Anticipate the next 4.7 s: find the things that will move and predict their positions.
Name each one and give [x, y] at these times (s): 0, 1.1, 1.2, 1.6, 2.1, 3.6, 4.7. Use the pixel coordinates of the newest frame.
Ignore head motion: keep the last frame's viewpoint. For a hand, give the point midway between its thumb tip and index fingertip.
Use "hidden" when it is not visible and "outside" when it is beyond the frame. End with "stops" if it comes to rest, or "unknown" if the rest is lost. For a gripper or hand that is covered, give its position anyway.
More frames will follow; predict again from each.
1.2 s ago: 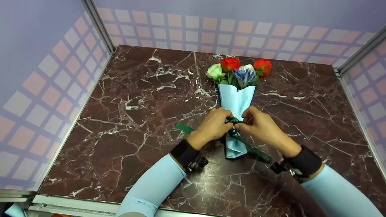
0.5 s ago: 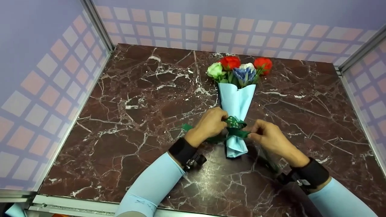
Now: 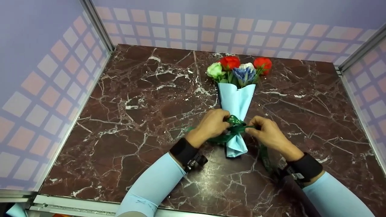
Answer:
left hand: [228, 122] [231, 125] [230, 122] [232, 117] [229, 118] [220, 122] [221, 123]
right hand: [245, 127] [241, 121] [242, 121] [240, 121] [241, 124] [246, 135] [248, 126]

